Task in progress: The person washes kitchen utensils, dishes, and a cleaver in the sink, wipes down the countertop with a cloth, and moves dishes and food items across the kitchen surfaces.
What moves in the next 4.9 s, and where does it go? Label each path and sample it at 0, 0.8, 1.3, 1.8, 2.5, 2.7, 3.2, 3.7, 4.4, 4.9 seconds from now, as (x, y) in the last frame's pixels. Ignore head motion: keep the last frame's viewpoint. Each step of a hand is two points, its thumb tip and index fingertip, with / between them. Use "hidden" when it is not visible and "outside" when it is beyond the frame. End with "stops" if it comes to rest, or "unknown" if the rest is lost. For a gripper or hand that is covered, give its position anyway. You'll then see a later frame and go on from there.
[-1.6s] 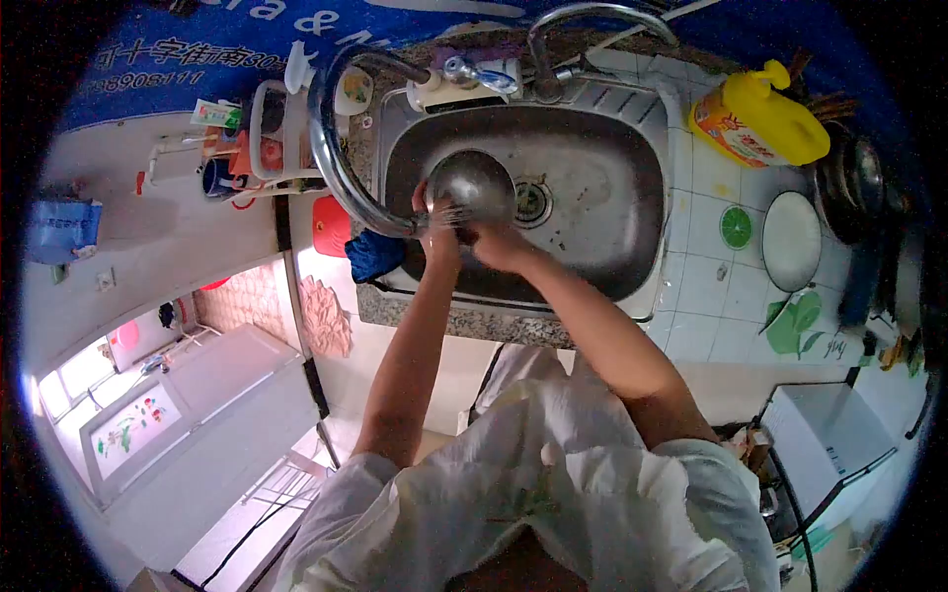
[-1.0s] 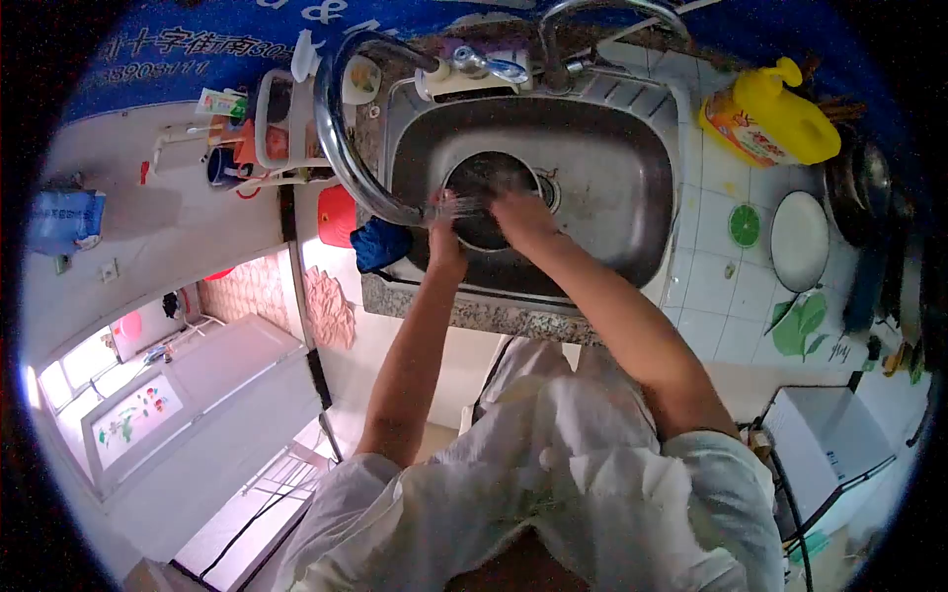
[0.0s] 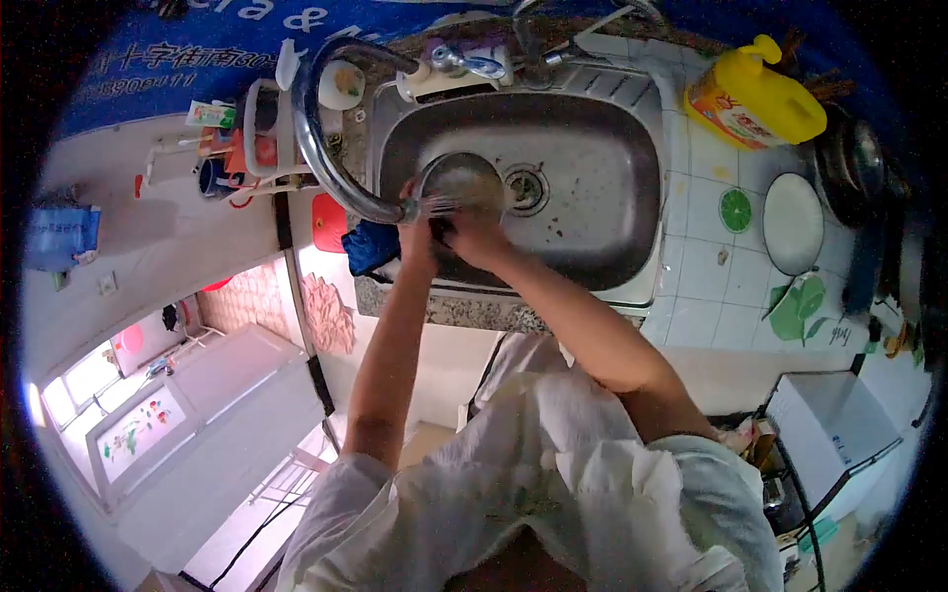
stainless steel bowl: (461, 197) (440, 188) (463, 204) (478, 199) (497, 214) (480, 201) (478, 192) (497, 200) (452, 201) (476, 182)
steel wool scrubber: (441, 228) (449, 234) (517, 188) (471, 173) (514, 156) (493, 183) (515, 175) (477, 179) (439, 163) (522, 180)
left hand: (430, 198)/(418, 181) (438, 200)/(410, 176) (442, 219)/(466, 210) (460, 228)/(479, 212) (450, 213)/(482, 217) (436, 199)/(479, 192) (458, 211)/(465, 205) (441, 204)/(449, 200) (440, 199)/(434, 182) (453, 195)/(424, 175)
right hand: (444, 232)/(438, 220) (455, 243)/(442, 221) (534, 199)/(527, 176) (459, 223)/(455, 209) (492, 161)/(499, 159) (486, 190)/(499, 189) (498, 192)/(506, 172) (469, 207)/(462, 182) (462, 199)/(445, 178) (501, 180)/(519, 173)

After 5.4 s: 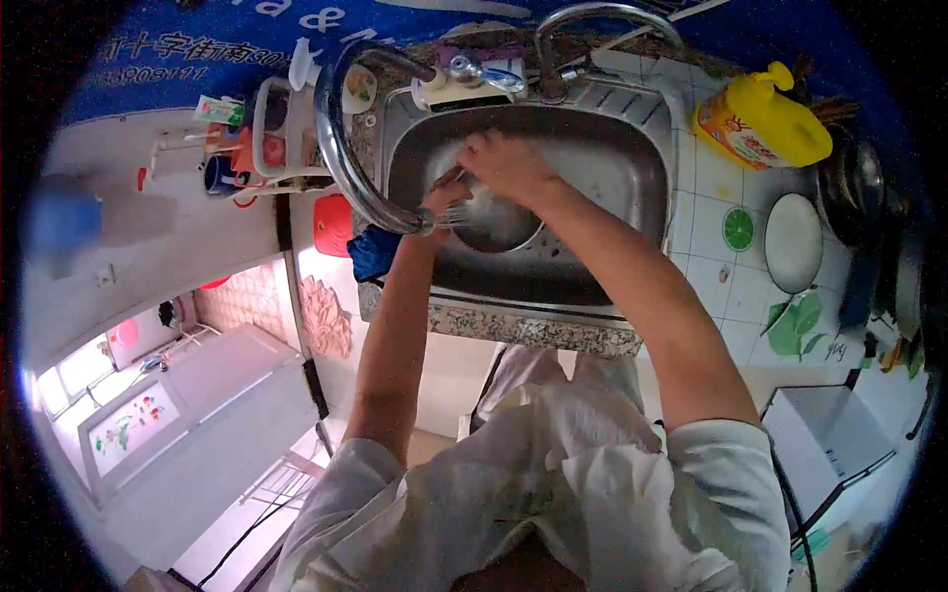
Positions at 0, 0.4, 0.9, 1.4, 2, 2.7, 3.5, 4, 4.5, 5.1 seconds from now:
stainless steel bowl: (495, 207) (498, 190) (484, 188) (490, 212) (492, 216) (504, 220) (482, 216) (476, 227) (501, 208) (494, 211)
steel wool scrubber: (477, 154) (533, 191) (525, 190) (511, 193) (492, 197) (472, 240) (487, 232) (519, 199) (521, 260) (521, 260)
left hand: (465, 196)/(469, 187) (476, 209)/(459, 202) (458, 198)/(462, 192) (449, 208)/(462, 205) (459, 218)/(471, 212) (457, 220)/(475, 217) (454, 220)/(459, 218) (451, 224)/(439, 227) (522, 242)/(524, 226) (450, 220)/(465, 206)
right hand: (486, 160)/(474, 150) (535, 192)/(545, 184) (522, 194)/(529, 184) (524, 177)/(519, 163) (492, 216)/(506, 186) (488, 222)/(479, 209) (482, 229)/(479, 208) (526, 217)/(525, 210) (526, 232)/(546, 187) (533, 237)/(519, 189)

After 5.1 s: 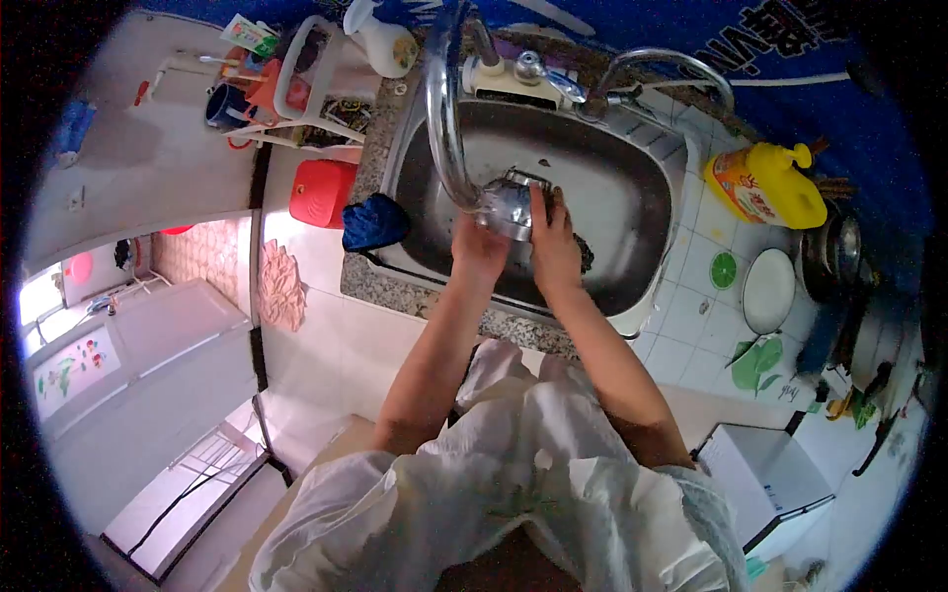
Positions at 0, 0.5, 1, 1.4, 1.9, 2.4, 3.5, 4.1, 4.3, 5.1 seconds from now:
stainless steel bowl: (514, 206) (488, 186) (518, 214) (520, 200) (499, 222) (495, 196) (563, 227) (863, 279) (862, 258) (854, 255)
left hand: (468, 205)/(484, 195) (425, 204)/(440, 200) (471, 201)/(487, 197) (476, 186)/(496, 184) (470, 226)/(475, 203) (459, 211)/(459, 198) (517, 251)/(511, 206) (504, 243)/(501, 230) (526, 252)/(525, 236) (592, 143)/(602, 102)
right hand: (547, 239)/(546, 191) (445, 223)/(439, 199) (554, 183)/(538, 192) (559, 190)/(548, 184) (528, 233)/(508, 226) (544, 204)/(518, 184) (603, 249)/(598, 208) (848, 298)/(845, 290) (853, 273)/(846, 265) (761, 352)/(759, 355)

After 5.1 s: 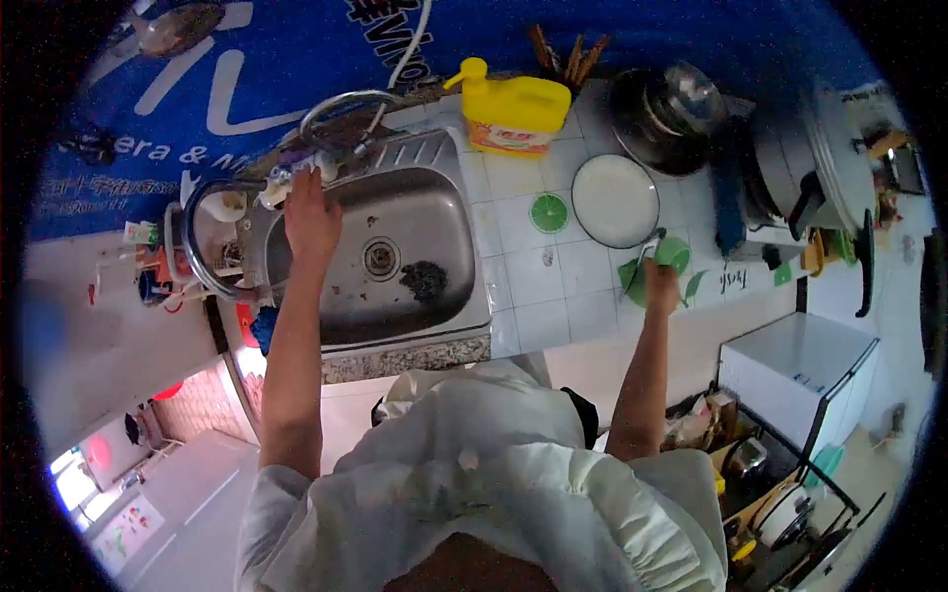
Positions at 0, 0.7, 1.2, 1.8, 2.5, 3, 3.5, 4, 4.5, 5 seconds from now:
steel wool scrubber: (424, 280) (424, 280) (424, 280) (424, 280) (376, 270) (302, 273) (345, 258) (289, 267) (303, 267) (335, 249)
metal spoon: (646, 255) (443, 251) (345, 296) (338, 311) (323, 308) (321, 311) (310, 289) (325, 300) (339, 308) (337, 285)
left hand: (332, 203)/(319, 171) (391, 281)/(399, 265) (286, 310)/(304, 271) (310, 289)/(314, 284) (323, 292)/(327, 282) (322, 304)/(316, 285) (310, 287)/(308, 268) (290, 276)/(304, 264) (302, 281)/(320, 265) (336, 289)/(335, 282)
right hand: (654, 262)/(660, 265) (459, 274)/(448, 289) (363, 310)/(366, 327) (351, 316)/(359, 332) (380, 277)/(375, 259) (299, 268)/(306, 256) (344, 240)/(349, 242) (306, 284)/(297, 269) (314, 273)/(313, 261) (322, 247)/(340, 236)

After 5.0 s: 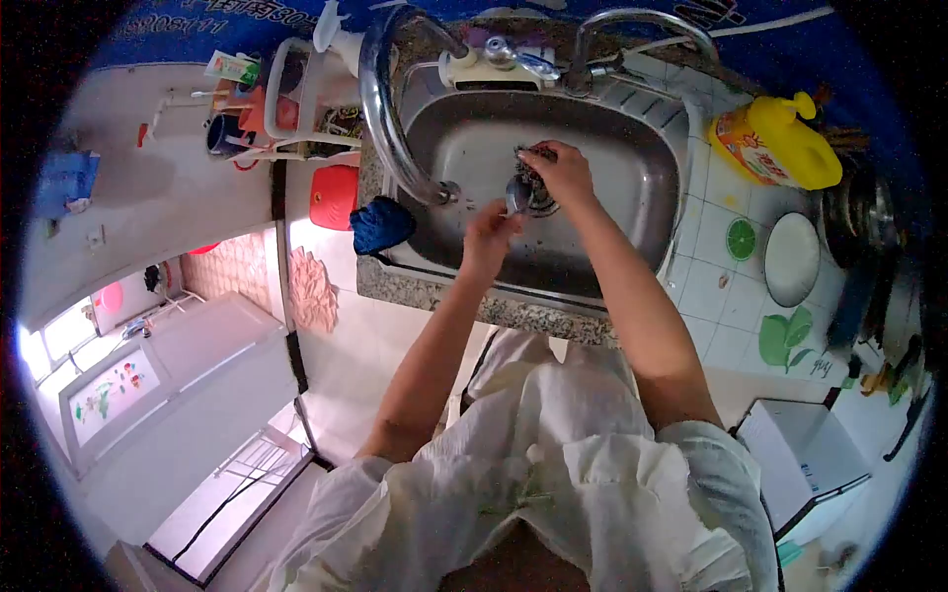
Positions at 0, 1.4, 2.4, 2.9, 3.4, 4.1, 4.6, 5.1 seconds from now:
steel wool scrubber: (535, 170) (510, 186) (578, 229) stops
metal spoon: (512, 212) (510, 243) (495, 223) (508, 204) (474, 196) (488, 150) (596, 173) (899, 188)
left hand: (516, 218)/(513, 208) (506, 210)/(511, 202) (501, 192)/(511, 203) (502, 201)/(515, 221) (470, 232)/(477, 234) (487, 196)/(495, 201) (503, 244)/(502, 225) (500, 232)/(506, 230)
right hand: (512, 159)/(529, 154) (511, 185)/(515, 168) (567, 197)/(573, 197) (503, 166)/(509, 162) (481, 178)/(489, 161) (521, 120)/(535, 102) (608, 174)/(606, 165) (914, 218)/(907, 207)

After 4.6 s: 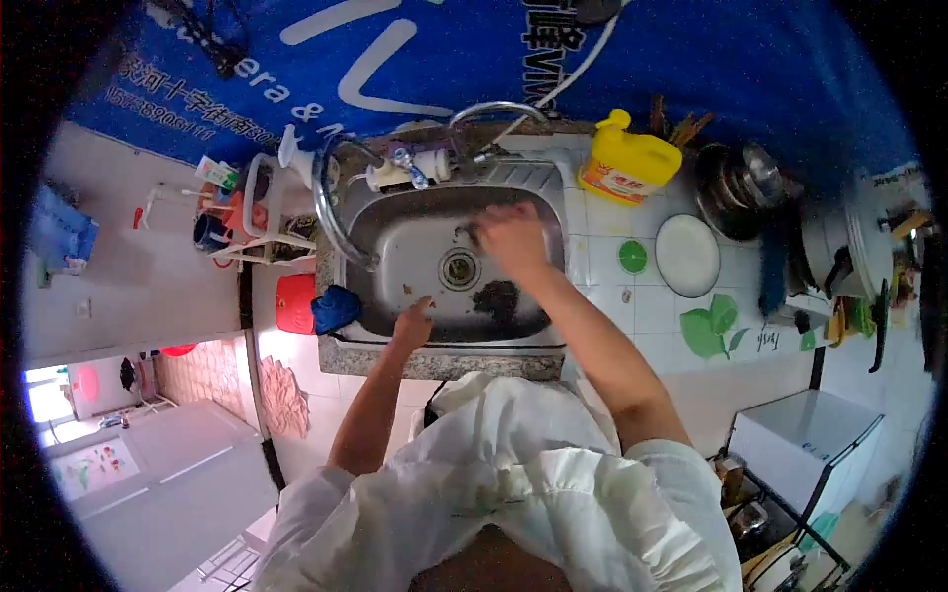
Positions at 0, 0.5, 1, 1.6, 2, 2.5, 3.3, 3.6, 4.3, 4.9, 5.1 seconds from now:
metal spoon: (474, 229) (728, 127) hidden hidden hidden hidden hidden hidden hidden hidden hidden
blue cloth: (336, 308) (336, 308) (336, 308) (335, 307) (343, 304) (582, 301) (727, 330) (689, 301) (575, 247) (586, 256) (581, 222)
white plate with dark rim: (687, 255) (687, 255) (687, 255) (687, 255) (687, 255) (687, 255) (692, 256) (676, 263) (502, 267) (462, 285) (453, 285)
left hand: (434, 315)/(432, 300) (427, 302)/(432, 300) (427, 314)/(428, 309) (359, 314)/(341, 298) (345, 315)/(333, 303) (567, 332)/(573, 296) (660, 254)/(652, 250) (633, 256)/(630, 244) (453, 290)/(450, 282) (420, 314)/(418, 307) (415, 319)/(414, 310)
right hand: (482, 228)/(481, 222) (752, 139)/(746, 137) (706, 151)/(709, 155) (649, 257)/(649, 254) (572, 301)/(570, 296) (591, 298)/(598, 282) (722, 325)/(739, 313) (686, 299)/(695, 280) (576, 246)/(582, 227) (573, 263)/(573, 240) (567, 226)/(568, 202)

